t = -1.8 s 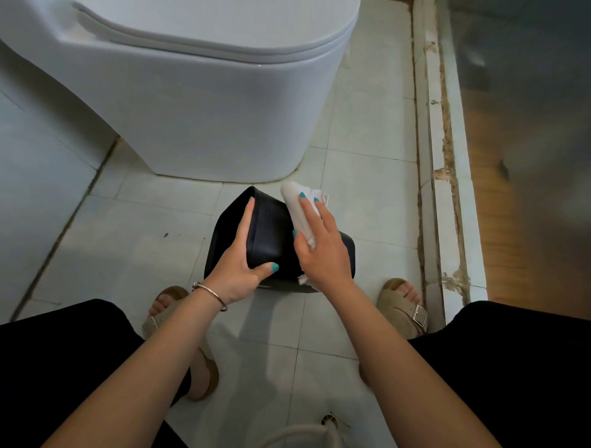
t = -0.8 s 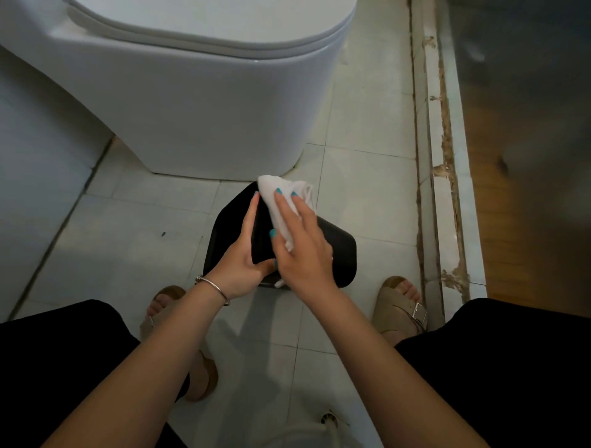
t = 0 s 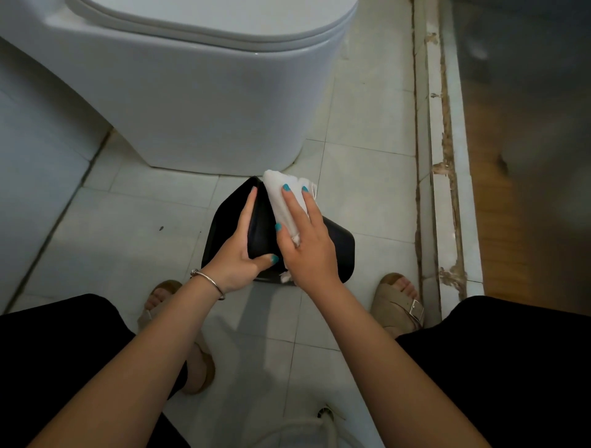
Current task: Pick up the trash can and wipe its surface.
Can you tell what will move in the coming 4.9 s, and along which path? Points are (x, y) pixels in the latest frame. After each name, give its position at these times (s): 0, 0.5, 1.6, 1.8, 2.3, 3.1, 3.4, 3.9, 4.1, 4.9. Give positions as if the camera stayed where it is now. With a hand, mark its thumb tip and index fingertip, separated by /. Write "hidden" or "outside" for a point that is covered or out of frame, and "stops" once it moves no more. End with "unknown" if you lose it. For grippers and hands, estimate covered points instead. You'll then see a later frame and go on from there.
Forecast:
black plastic trash can: (267, 236) (276, 234) (284, 246) (281, 248) (273, 258) (271, 255) (268, 251) (268, 260) (268, 258) (266, 251)
white cleaning cloth: (286, 201) (332, 223) (350, 247) (349, 247) (345, 246) (347, 252) (344, 233) (320, 248) (321, 249) (328, 249)
left hand: (274, 258)/(256, 193) (276, 255)/(256, 190) (290, 210)/(249, 168) (284, 208)/(232, 173) (263, 220)/(214, 194) (272, 232)/(226, 186) (273, 246)/(240, 191) (279, 243)/(252, 208) (285, 241)/(246, 195) (285, 264)/(247, 198)
right hand: (282, 226)/(287, 186) (333, 233)/(342, 202) (342, 257)/(360, 227) (342, 259)/(358, 227) (342, 251)/(359, 224) (346, 256)/(364, 233) (339, 240)/(357, 211) (318, 259)/(327, 225) (320, 259)/(330, 226) (326, 258)/(340, 227)

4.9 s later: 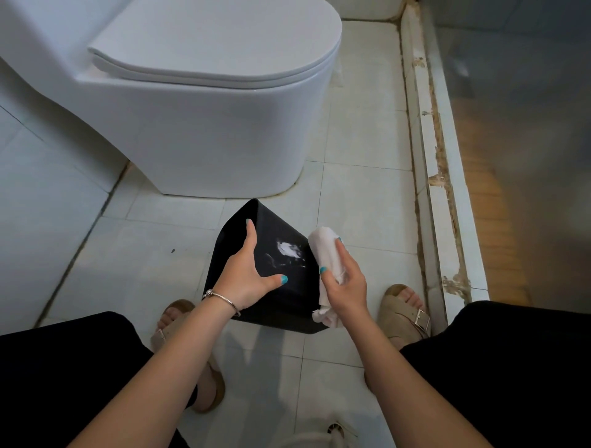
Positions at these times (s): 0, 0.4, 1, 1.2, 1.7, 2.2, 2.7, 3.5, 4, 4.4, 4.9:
black plastic trash can: (268, 265) (272, 268) (274, 264) (272, 262) (274, 259) (276, 257) (272, 256) (272, 259) (272, 259) (278, 256) (262, 252)
white cleaning cloth: (328, 261) (336, 260) (341, 261) (339, 261) (334, 258) (327, 257) (289, 242) (290, 243) (325, 256) (317, 252) (286, 231)
left hand: (286, 276)/(248, 216) (287, 295)/(257, 224) (287, 291)/(253, 233) (284, 290)/(246, 235) (297, 296)/(262, 228) (294, 295)/(264, 229) (293, 296)/(263, 232) (287, 299)/(256, 236) (285, 298)/(253, 238) (298, 293)/(269, 231) (293, 292)/(267, 231)
right hand: (326, 270)/(338, 240) (334, 263)/(352, 240) (338, 268)/(356, 243) (336, 268)/(354, 244) (330, 265)/(347, 240) (326, 257)/(339, 234) (287, 255)/(292, 220) (293, 254)/(292, 222) (325, 260)/(329, 233) (316, 260)/(321, 228) (286, 244)/(295, 210)

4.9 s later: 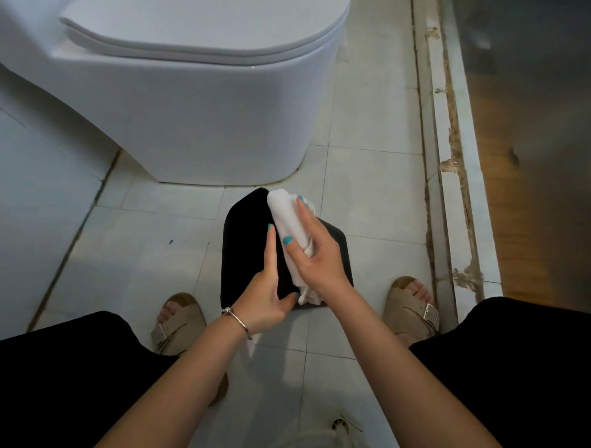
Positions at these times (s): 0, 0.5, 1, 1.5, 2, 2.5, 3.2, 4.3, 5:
black plastic trash can: (263, 249) (270, 246) (267, 248) (275, 251) (279, 251) (279, 252) (279, 259) (277, 268) (255, 264)
white cleaning cloth: (289, 226) (303, 219) (295, 218) (293, 225) (339, 237) (295, 216) (293, 213) (328, 239) (274, 232)
left hand: (297, 291)/(269, 226) (306, 292)/(284, 221) (307, 292)/(279, 223) (285, 295)/(262, 227) (287, 296)/(261, 230) (290, 295)/(262, 232) (282, 306)/(257, 244) (287, 310)/(250, 238) (299, 304)/(260, 237)
right hand: (289, 240)/(298, 203) (303, 232)/(317, 199) (284, 235)/(294, 201) (290, 240)/(293, 209) (338, 244)/(346, 218) (294, 232)/(297, 197) (296, 226)/(295, 193) (325, 249)/(334, 218) (272, 252)/(277, 214)

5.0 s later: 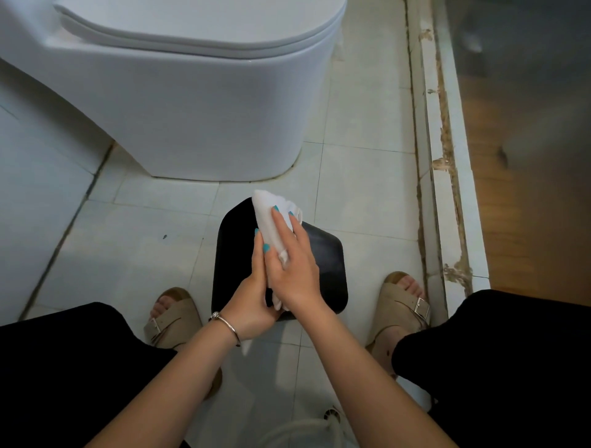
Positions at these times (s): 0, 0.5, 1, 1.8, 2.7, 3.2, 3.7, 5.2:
black plastic trash can: (251, 257) (276, 260) (276, 260) (259, 256) (284, 249) (283, 253) (280, 269) (283, 263)
white cleaning cloth: (271, 224) (298, 229) (334, 240) (276, 198) (340, 233) (300, 203) (287, 199) (332, 237)
left hand: (294, 296)/(257, 229) (286, 302)/(257, 232) (279, 300)/(251, 232) (290, 292)/(267, 222) (300, 290)/(279, 221) (299, 295)/(278, 224) (291, 307)/(277, 237) (295, 305)/(280, 234)
right hand: (268, 244)/(274, 206) (297, 243)/(303, 210) (332, 247)/(341, 221) (279, 217)/(282, 176) (339, 239)/(350, 214) (302, 212)/(308, 181) (283, 208)/(296, 179) (334, 236)/(344, 220)

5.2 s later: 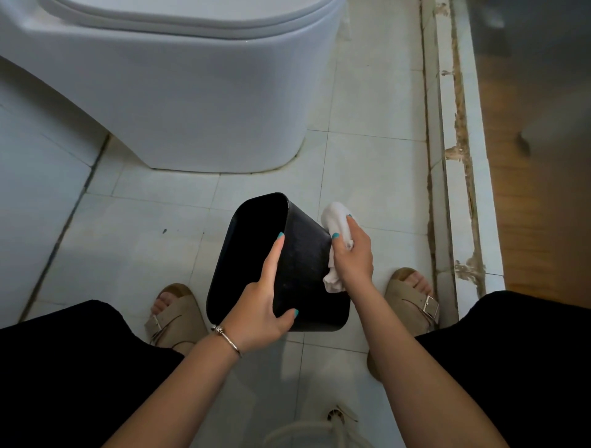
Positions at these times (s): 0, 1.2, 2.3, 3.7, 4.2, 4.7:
black plastic trash can: (283, 264) (279, 267) (282, 262) (263, 255) (263, 255) (268, 256)
white cleaning cloth: (336, 233) (302, 211) (316, 232) (301, 227) (284, 230) (340, 239)
left hand: (296, 308)/(279, 233) (295, 308)/(271, 235) (294, 304)/(273, 230) (303, 305)/(278, 233) (270, 304)/(248, 235) (273, 304)/(251, 235)
right hand: (338, 232)/(349, 215) (307, 217)/(312, 192) (308, 245)/(325, 214) (296, 248)/(315, 212) (284, 247)/(291, 212) (338, 248)/(352, 225)

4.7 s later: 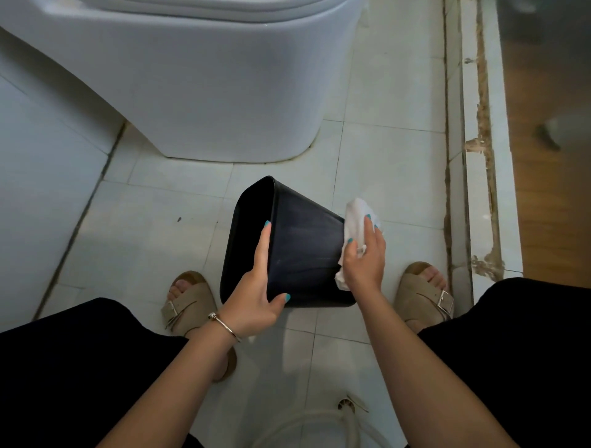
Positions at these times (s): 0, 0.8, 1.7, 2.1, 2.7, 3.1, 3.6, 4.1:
black plastic trash can: (284, 246) (284, 246) (287, 243) (283, 242) (285, 236) (284, 236) (300, 231) (272, 234)
white cleaning cloth: (356, 231) (298, 214) (343, 228) (302, 222) (308, 221) (332, 237) (352, 248) (287, 235)
left hand: (289, 293)/(269, 223) (291, 293)/(268, 224) (292, 290)/(268, 220) (290, 284)/(264, 216) (290, 281)/(268, 211) (288, 281)/(267, 213) (304, 279)/(292, 209) (297, 276)/(270, 209)
right hand: (354, 240)/(368, 217) (299, 232)/(306, 196) (343, 240)/(357, 211) (300, 241)/(309, 200) (301, 222)/(318, 187) (334, 240)/(346, 210) (351, 251)/(367, 223) (293, 261)/(285, 214)

